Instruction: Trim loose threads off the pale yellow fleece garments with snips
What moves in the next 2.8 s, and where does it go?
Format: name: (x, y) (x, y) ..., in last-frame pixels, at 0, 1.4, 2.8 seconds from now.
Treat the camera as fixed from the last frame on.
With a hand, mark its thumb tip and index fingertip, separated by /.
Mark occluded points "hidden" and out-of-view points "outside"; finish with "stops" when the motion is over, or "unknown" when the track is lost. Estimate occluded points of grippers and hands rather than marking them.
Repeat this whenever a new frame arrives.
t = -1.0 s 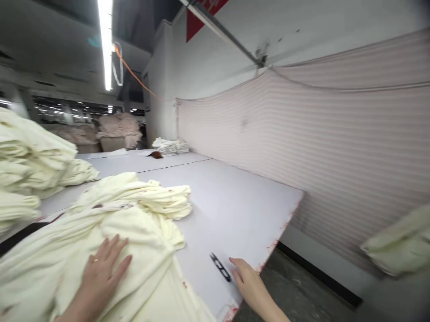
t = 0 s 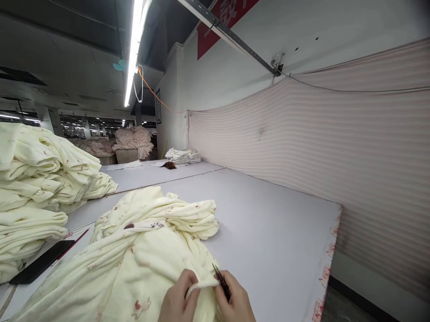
black thread snips: (222, 283) (198, 289) hidden
bunch of pale yellow fleece garments: (141, 277) (135, 282) (150, 296)
left hand: (195, 286)/(197, 286) (176, 294)/(178, 281) (167, 274)/(169, 256)
right hand: (215, 281)/(212, 284) (194, 285)/(190, 288) (190, 297)/(181, 294)

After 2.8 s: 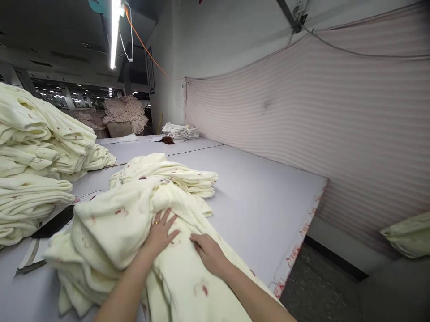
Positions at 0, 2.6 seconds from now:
bunch of pale yellow fleece garments: (161, 246) (189, 281)
left hand: (176, 230)/(176, 217) outside/(218, 320)
right hand: (199, 244)/(191, 243) outside

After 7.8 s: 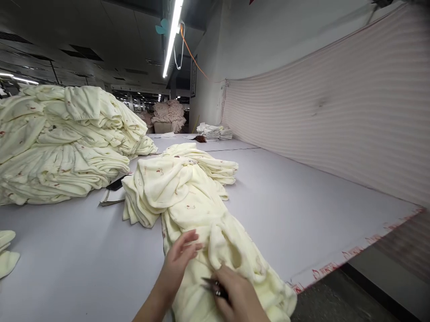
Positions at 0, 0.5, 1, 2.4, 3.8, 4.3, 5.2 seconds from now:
black thread snips: (216, 287) (234, 251) (233, 264) (232, 277) (248, 293) (256, 269) (242, 277)
bunch of pale yellow fleece garments: (198, 228) (197, 228) (198, 225) (203, 224) stops
right hand: (221, 296)/(212, 293) (241, 260)/(232, 251) (232, 267)/(227, 262) (230, 280)/(222, 273) (246, 299)/(243, 297) (251, 270)/(247, 270) (244, 279)/(237, 274)

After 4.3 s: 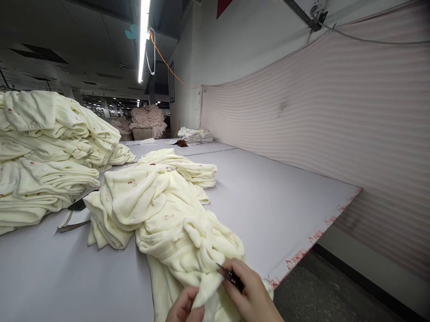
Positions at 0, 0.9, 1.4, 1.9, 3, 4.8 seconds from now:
black thread snips: (230, 276) (216, 289) (221, 311) (222, 278) (209, 281) (232, 321)
right hand: (226, 278)/(221, 279) (218, 291)/(211, 286) outside/(216, 309) (221, 282)/(214, 282) (210, 284)/(204, 277) outside/(222, 317)

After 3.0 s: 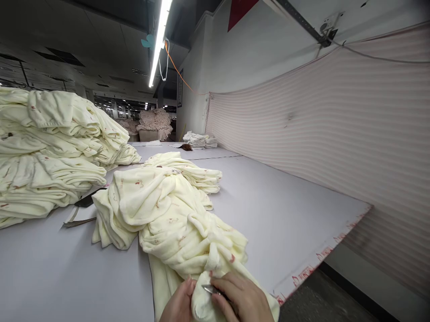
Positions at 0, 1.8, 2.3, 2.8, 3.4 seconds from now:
black thread snips: (216, 292) outside outside outside (218, 284)
bunch of pale yellow fleece garments: (183, 234) (185, 245) (187, 246) (186, 243) (185, 242)
right hand: (217, 295)/(210, 287) outside outside/(225, 314) outside/(214, 312) (215, 285)/(212, 283)

